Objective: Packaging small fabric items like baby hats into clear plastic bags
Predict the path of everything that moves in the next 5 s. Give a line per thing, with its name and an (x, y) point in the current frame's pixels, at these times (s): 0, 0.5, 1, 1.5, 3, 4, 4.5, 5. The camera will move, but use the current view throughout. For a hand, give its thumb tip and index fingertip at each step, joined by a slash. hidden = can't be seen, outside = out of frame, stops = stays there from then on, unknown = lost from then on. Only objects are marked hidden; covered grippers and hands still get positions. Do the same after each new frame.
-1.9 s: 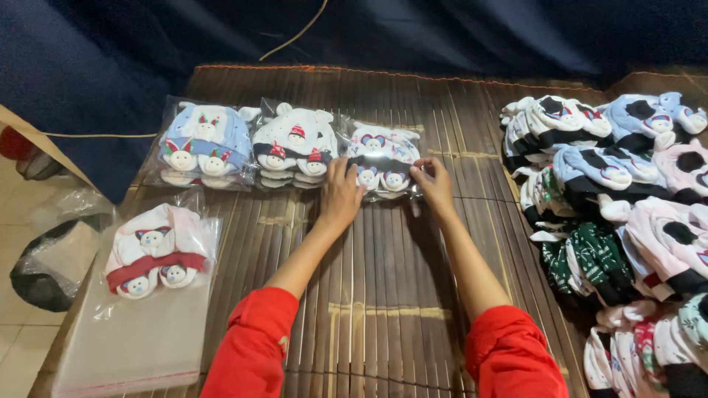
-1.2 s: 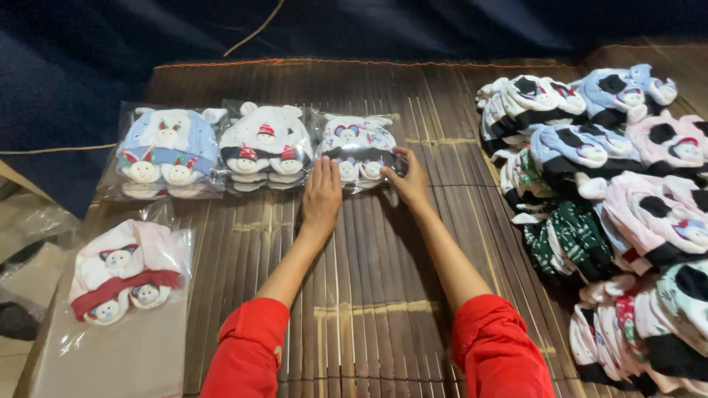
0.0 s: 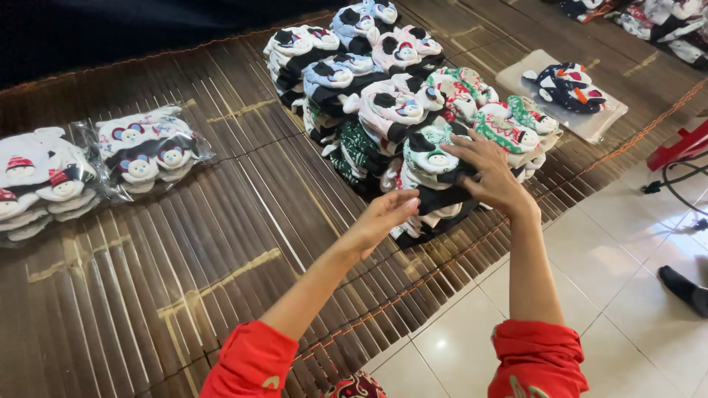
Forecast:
mint green leaf-print baby hat: (442, 161) (441, 147) (447, 143) (257, 271) (221, 294) (233, 289) (220, 289) (221, 288)
mint green snowman bootie: (430, 153) (431, 147) (426, 153) (238, 304) (291, 253) stops
mint green snowman bootie: (467, 137) (463, 146) (475, 133) (276, 262) (242, 283) (242, 287) (239, 288) hidden
left hand: (415, 205)/(419, 191) (415, 148)/(451, 156) (384, 107)/(431, 111) (233, 258)/(249, 262) (253, 326)/(239, 312) (244, 287)/(238, 287) (239, 270)/(235, 274) (241, 279)/(244, 275)
right hand: (457, 180)/(444, 146) (477, 155)/(467, 142) (462, 176)/(446, 160) (267, 310)/(246, 301) (312, 281)/(289, 266) (255, 307)/(242, 303) (235, 312)/(238, 311) (255, 306)/(253, 303)

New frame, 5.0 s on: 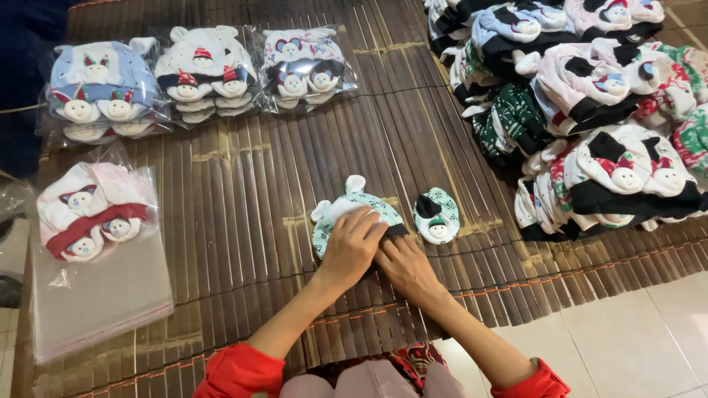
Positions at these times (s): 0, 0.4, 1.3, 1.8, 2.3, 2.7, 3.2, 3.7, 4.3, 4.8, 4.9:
mint green leaf-print baby hat: (356, 227) (355, 228) (355, 230) (352, 231) (351, 231) (346, 231) stops
mint green snowman bootie: (436, 214) (436, 214) (430, 214) (442, 212) (343, 257) (343, 266) (342, 278) stops
left hand: (383, 226)/(386, 222) (378, 238)/(385, 219) (358, 263)/(366, 231) (345, 271)/(358, 263) (331, 273)/(336, 272) (335, 265)/(350, 252) (335, 274)/(337, 270) (348, 275)/(335, 276) (354, 280)/(344, 272) (340, 271)/(324, 254) (335, 271)/(312, 246)
right hand: (381, 254)/(377, 250) (391, 256)/(382, 244) (423, 246)/(417, 231) (443, 227)/(449, 209) (350, 290)/(340, 271) (342, 281)/(343, 276) (354, 288)/(348, 280) (378, 261)/(370, 262) (354, 257)/(346, 259) (360, 259)/(351, 266) (367, 256)/(359, 260)

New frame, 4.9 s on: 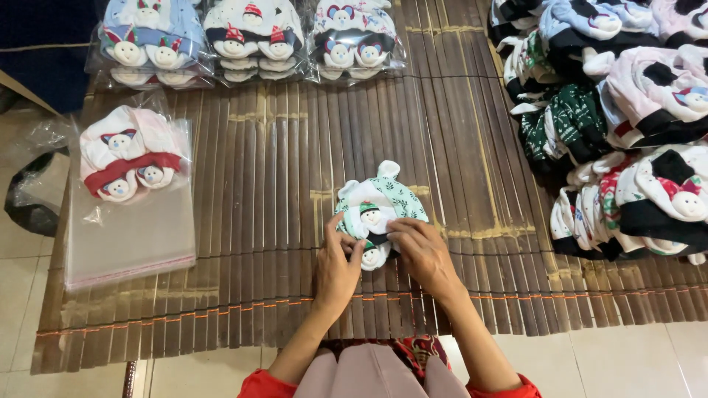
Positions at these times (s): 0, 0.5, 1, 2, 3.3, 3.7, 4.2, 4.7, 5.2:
left hand: (363, 244)/(343, 217) (364, 240)/(361, 214) (391, 227)/(397, 226) (399, 238)/(401, 226) (391, 237)/(396, 230) (384, 254)/(386, 241) (364, 256)/(357, 243) (357, 254)/(360, 247) (358, 263)/(362, 252)
right hand: (398, 234)/(389, 237) (420, 227)/(415, 236) (416, 226)/(413, 225) (405, 240)/(409, 234) (410, 233)/(412, 248) (401, 225)/(410, 221) (406, 235)/(418, 229) (369, 251)/(368, 251) (374, 247)/(370, 256)

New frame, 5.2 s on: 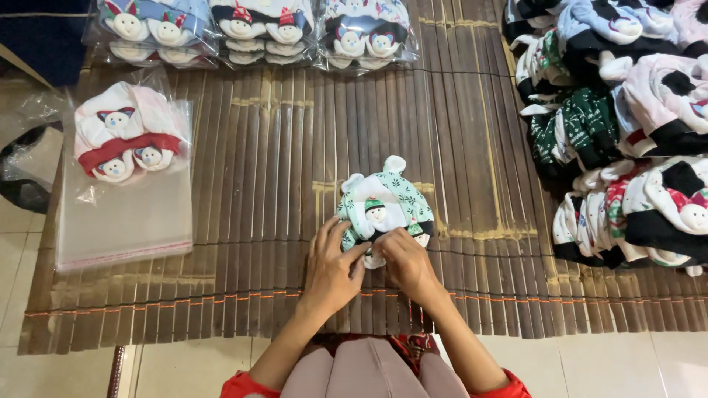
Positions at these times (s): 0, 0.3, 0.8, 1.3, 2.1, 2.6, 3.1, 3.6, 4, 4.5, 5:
clear plastic bag: (125, 186) (125, 186) (125, 186) (125, 186) (104, 206) (89, 201) (104, 194) (131, 227) (156, 239) (210, 268) (279, 224)
bagged pink baby hat set with red brim: (127, 132) (127, 132) (127, 132) (127, 132) (127, 132) (127, 132) (127, 132) (153, 168) (180, 173) (173, 165) (147, 163)
left hand: (362, 258)/(366, 247) (363, 254)/(361, 250) (387, 283)/(375, 239) (311, 261)/(291, 232) (169, 292)/(130, 275) (171, 256)/(154, 240) (195, 208)/(171, 195) (108, 209)/(120, 218) (122, 167)/(104, 169) (105, 136)/(99, 136) (80, 123)/(52, 108)
right hand: (380, 243)/(376, 252) (371, 233)/(373, 228) (405, 246)/(401, 228) (324, 269)/(312, 258) (175, 234)/(176, 237) (170, 222)/(169, 217) (177, 245)/(179, 247) (212, 250)/(214, 256) (235, 254)/(238, 257) (279, 249)/(281, 254) (359, 261)/(351, 257)

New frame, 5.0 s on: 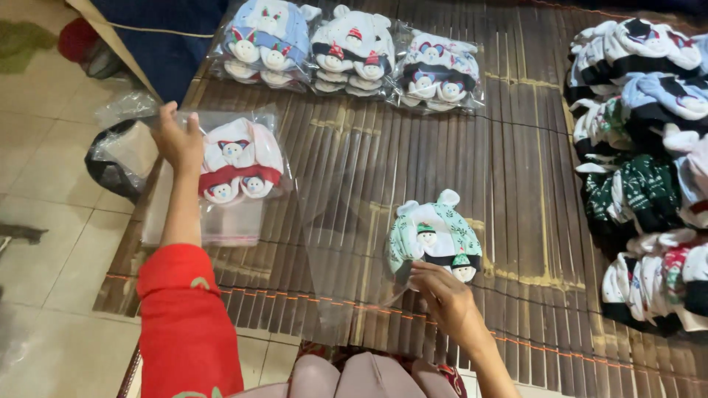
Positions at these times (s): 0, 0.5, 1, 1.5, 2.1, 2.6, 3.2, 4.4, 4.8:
mint green leaf-print baby hat: (435, 235) (435, 235) (440, 233) (500, 239) (500, 232) (493, 234) (515, 237) (412, 292) (448, 256)
mint green snowman bootie: (422, 275) (422, 275) (428, 274) (498, 278) (502, 278) hidden hidden hidden hidden
mint green snowman bootie: (462, 269) (462, 269) (464, 269) (529, 267) hidden hidden hidden hidden hidden
clear plastic bag: (354, 238) (367, 230) (369, 221) (397, 204) (390, 206) (393, 204) (398, 201) (382, 196) (404, 208)
bagged pink baby hat set with red brim: (236, 161) (257, 155) stops
left hand: (194, 120)/(177, 104) (380, 266)/(378, 223) (389, 250)/(388, 206) (406, 231)/(411, 193) (478, 291)/(483, 275) (390, 256)/(390, 248) (390, 253)/(384, 253) (384, 241)/(385, 232) (414, 264)/(418, 257)
right hand: (419, 289)/(412, 283) (488, 254)/(487, 240) (469, 246)/(490, 241) (537, 238)/(556, 235) (513, 248)/(524, 245) (486, 271)/(502, 250) (519, 260)/(534, 246) (447, 322)/(434, 294) (461, 295)/(470, 267)

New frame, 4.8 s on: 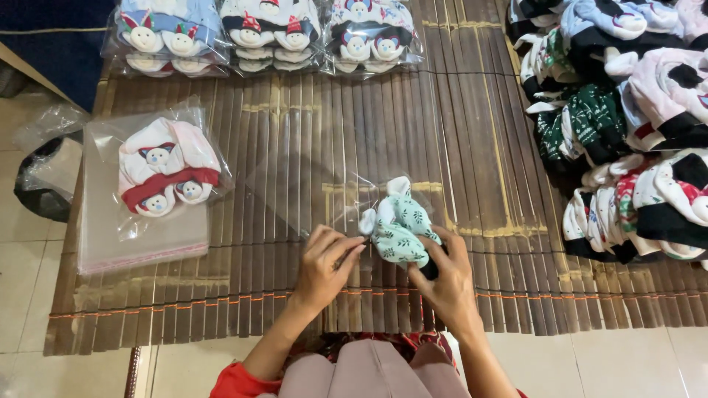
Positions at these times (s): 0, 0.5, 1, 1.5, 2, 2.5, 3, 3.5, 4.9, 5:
mint green leaf-print baby hat: (402, 229) (390, 238) (388, 231) (381, 220) (366, 217) (365, 220) (359, 214) (339, 186) stops
mint green snowman bootie: hidden hidden (395, 280) (374, 267) (364, 261) (363, 266) (358, 261) (338, 230) (331, 222) (331, 222)
mint green snowman bootie: hidden hidden (425, 257) (411, 249) (398, 242) hidden hidden hidden (370, 207) (370, 207)
clear plastic bag: (337, 193) (356, 205) (362, 213) (357, 205) (349, 207) stops
left hand: (361, 247)/(363, 240) (387, 263)/(384, 261) (389, 267)/(388, 261) (371, 285)/(356, 238) (400, 309)/(395, 285) (424, 328)/(415, 293) (425, 333)/(418, 293) (429, 335)/(418, 293) (323, 267)/(304, 241) (312, 255)/(285, 233)
right hand: (413, 268)/(417, 238) (400, 277)/(397, 244) (410, 280)/(409, 261) (368, 278)/(377, 230) (425, 270)/(405, 245) (385, 279)/(374, 252) (365, 272)/(358, 239) (340, 242)/(336, 205) (416, 279)/(419, 272) (428, 252)/(432, 253)

